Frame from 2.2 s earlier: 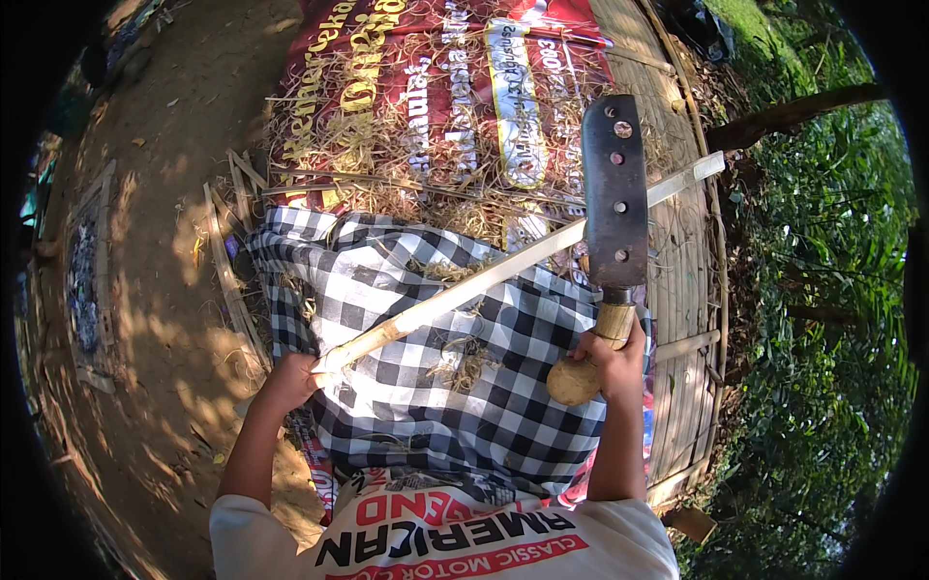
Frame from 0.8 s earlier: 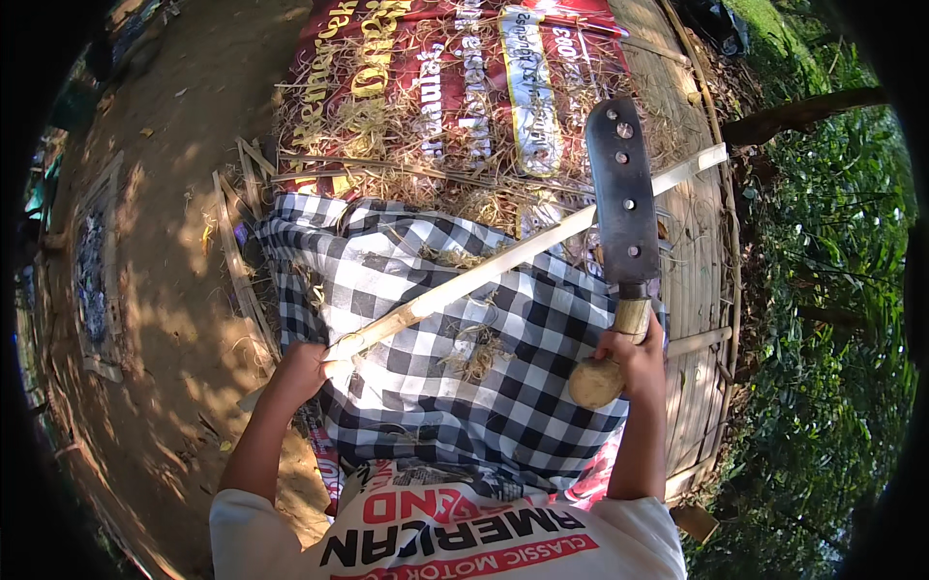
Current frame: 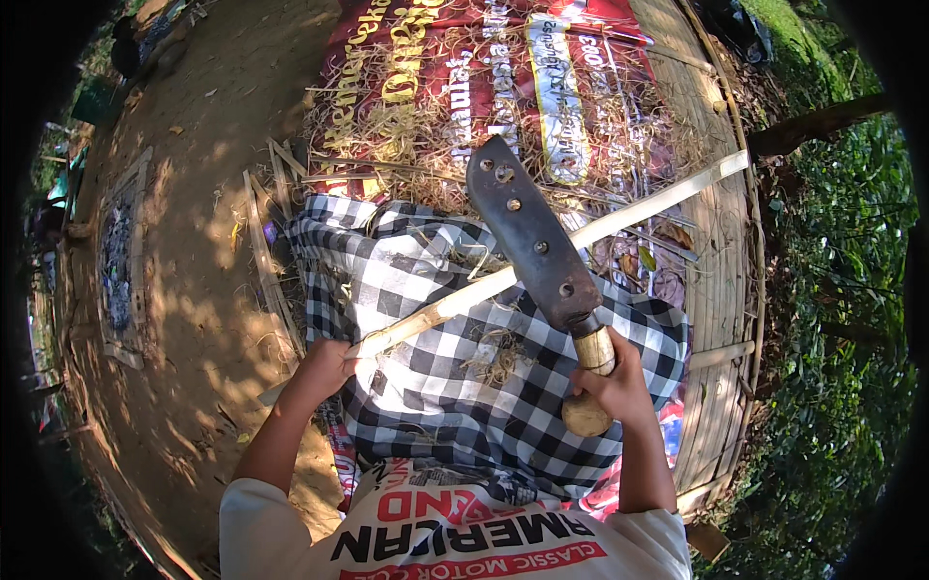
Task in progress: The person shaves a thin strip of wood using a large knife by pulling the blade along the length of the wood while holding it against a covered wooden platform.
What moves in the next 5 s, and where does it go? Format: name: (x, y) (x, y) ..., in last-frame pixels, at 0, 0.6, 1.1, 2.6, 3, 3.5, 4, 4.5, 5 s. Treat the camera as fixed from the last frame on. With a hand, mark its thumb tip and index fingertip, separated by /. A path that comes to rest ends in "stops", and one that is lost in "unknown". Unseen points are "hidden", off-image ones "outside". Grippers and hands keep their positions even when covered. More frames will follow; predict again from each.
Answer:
large knife with perforated blade and wooden handle: (560, 283) (580, 278) (536, 304) (504, 350) (512, 348) (516, 353) (512, 342) (518, 345) (510, 360)
long thin pale wood strip: (511, 275) (503, 276) (501, 279) (503, 269) (507, 268) (487, 293) (495, 275) (498, 277) (498, 283)
right hand: (573, 375)/(576, 347) (566, 372)/(577, 340) (547, 391)/(549, 360) (520, 418)/(523, 407) (537, 408)/(528, 404) (545, 412)/(526, 408) (543, 404)/(519, 406) (550, 404)/(534, 400) (543, 415)/(531, 415)

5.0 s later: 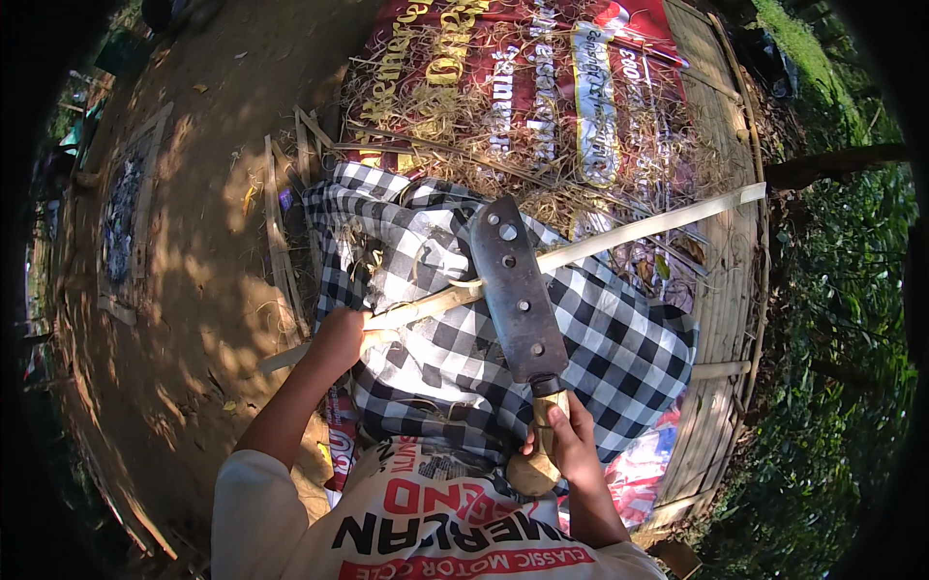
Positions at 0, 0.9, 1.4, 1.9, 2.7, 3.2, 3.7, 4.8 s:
large knife with perforated blade and wooden handle: (533, 344) (605, 334) (663, 295) (667, 267) (582, 295) (548, 309) (539, 322) (544, 335)
long thin pale wood strip: (523, 270) (527, 263) (525, 275) (542, 272) (540, 278) (530, 281) (526, 280) (511, 276)
left hand: (394, 333)/(373, 331) (371, 331)/(370, 326) stops
right hand: (561, 400)/(547, 400) (614, 399)/(597, 390) (647, 366)/(639, 355) (655, 331)/(646, 322) (605, 357)/(599, 341) (574, 371)/(568, 354) (559, 386)/(558, 367) (560, 398)/(548, 390)

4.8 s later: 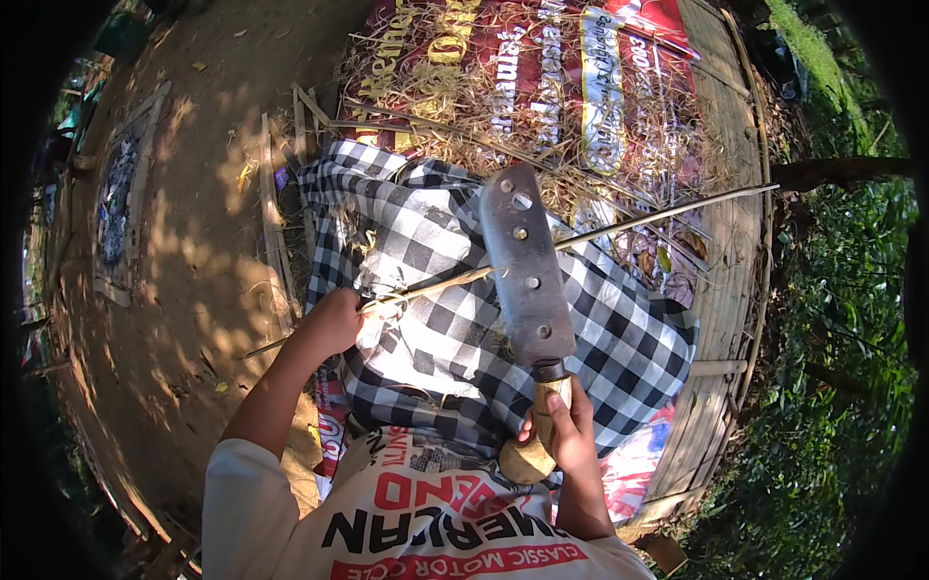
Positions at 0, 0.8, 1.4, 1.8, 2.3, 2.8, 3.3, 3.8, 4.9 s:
large knife with perforated blade and wooden handle: (540, 325) (503, 342) (553, 309) (560, 265) (532, 266) (508, 262) (506, 277) (669, 242) (657, 227)
long thin pale wood strip: (508, 262) (507, 253) (522, 237) (509, 241) (523, 229) (544, 206) (550, 222) (548, 227) (532, 206)
left hand: (366, 315)/(352, 315) (359, 314)/(350, 316) (359, 311)/(355, 310) (356, 321)/(355, 318) (359, 317)/(353, 316) (364, 304)/(367, 300) (370, 305)/(368, 311) (378, 304)/(383, 306) (353, 301)/(345, 310)
right hand: (555, 392)/(542, 382) (535, 408)/(528, 390) (549, 395)/(559, 365) (558, 379)/(591, 324) (553, 374)/(581, 323) (520, 358)/(547, 307) (544, 363)/(562, 308) (652, 329)/(689, 287) (653, 313)/(680, 271)

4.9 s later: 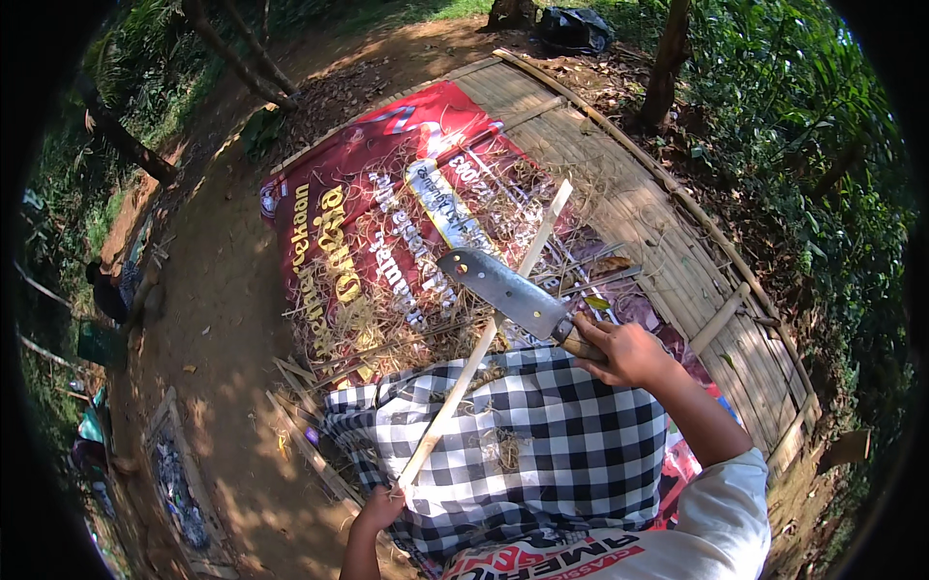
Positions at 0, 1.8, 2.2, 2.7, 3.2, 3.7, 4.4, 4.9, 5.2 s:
large knife with perforated blade and wooden handle: (534, 310) (580, 288) (688, 209) (700, 295) (642, 320) (631, 339) (627, 341) (574, 329) (476, 413)
long thin pale wood strip: (479, 351) (484, 345) (484, 326) (487, 338) (467, 324) (385, 298) (448, 319) (475, 320) (469, 345)
left hand: (403, 495)/(402, 504) (397, 487)/(383, 496) (397, 487)/(391, 492) (404, 485)/(396, 500) (393, 476)/(392, 487) (369, 443)/(348, 422) (415, 437)/(405, 442) (438, 450)/(428, 464) (429, 482)/(424, 492)
right hand: (584, 365)/(578, 319) (630, 347)/(625, 302) (693, 274)/(704, 244) (699, 354)/(702, 345) (636, 402)/(641, 371) (632, 409)/(631, 388) (632, 407)/(629, 389) (594, 439)/(599, 390) (536, 461)/(532, 415)

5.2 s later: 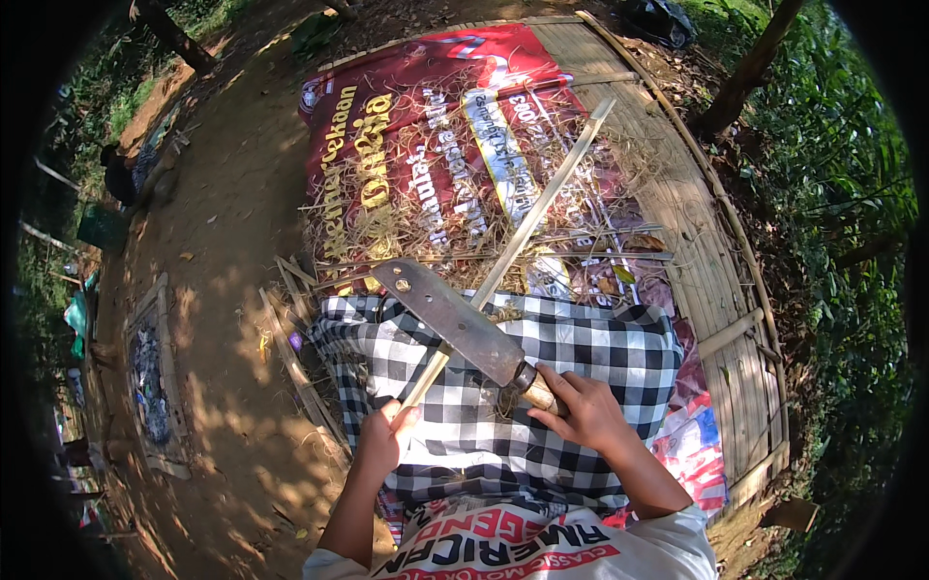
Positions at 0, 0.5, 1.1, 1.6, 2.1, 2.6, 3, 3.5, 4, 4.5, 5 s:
large knife with perforated blade and wooden handle: (488, 349) (543, 284) (475, 364) (502, 322) (559, 257) (588, 230) (522, 296) (555, 280) (591, 253) (630, 238) (669, 223)
long thin pale wood strip: (493, 278) (470, 302) (474, 303) (476, 294) (491, 291) (498, 291) (492, 286) (497, 283) (512, 291) (528, 297) (535, 302)
left hand: (416, 412)/(407, 422) (405, 430)/(408, 441) (408, 425)/(409, 437) (410, 423)/(407, 438) (413, 424)/(411, 433) (412, 423)/(410, 431) (407, 427)/(404, 437) (409, 426)/(403, 438) (412, 427)/(408, 435) stops
right hand: (535, 416)/(545, 366) (576, 346)/(585, 299) (533, 397)/(526, 355) (550, 372)/(550, 326) (585, 308)/(595, 265) (614, 273)/(624, 238) (576, 329)/(576, 284) (600, 330)/(607, 283) (627, 305)/(633, 265) (656, 292)/(669, 256) (685, 281)/(701, 251)

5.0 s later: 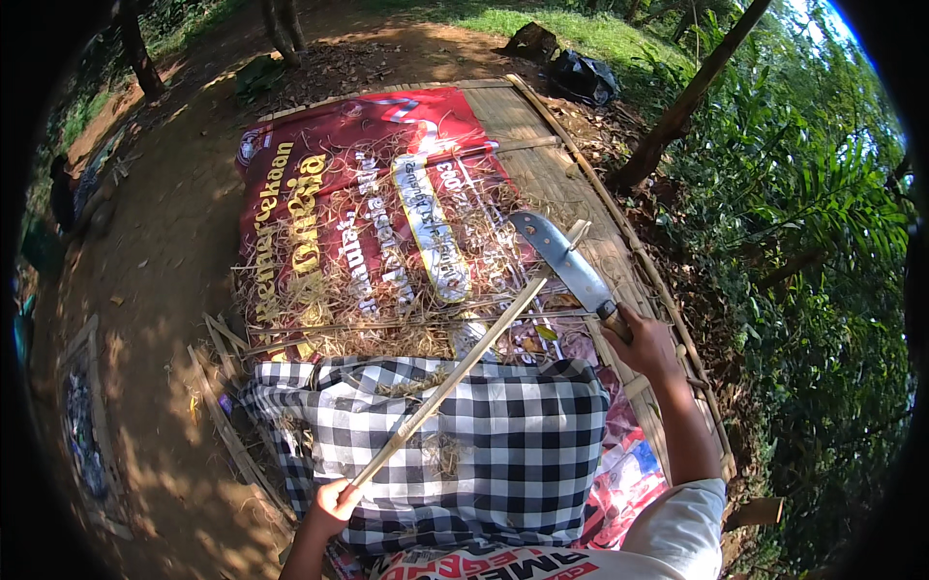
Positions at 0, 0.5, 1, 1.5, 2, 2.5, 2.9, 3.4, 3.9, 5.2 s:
large knife with perforated blade and wooden handle: (588, 284) (662, 269) (590, 315) (585, 325) (463, 393) (434, 411) (466, 368) (466, 373) (484, 363) (479, 356)
long thin pale wood strip: (464, 365) (454, 345) (444, 348) (439, 360) (424, 378) (426, 369) (428, 369) (430, 369) (431, 380) (433, 370)
right hand: (605, 335)/(619, 306) (665, 311)/(679, 302) (591, 366)/(592, 362) (579, 387)/(591, 374) (489, 449)/(505, 420) (480, 443)/(484, 405) (503, 410)/(511, 374) (507, 402)/(513, 368) (527, 388)/(531, 352) (522, 379)/(525, 342)

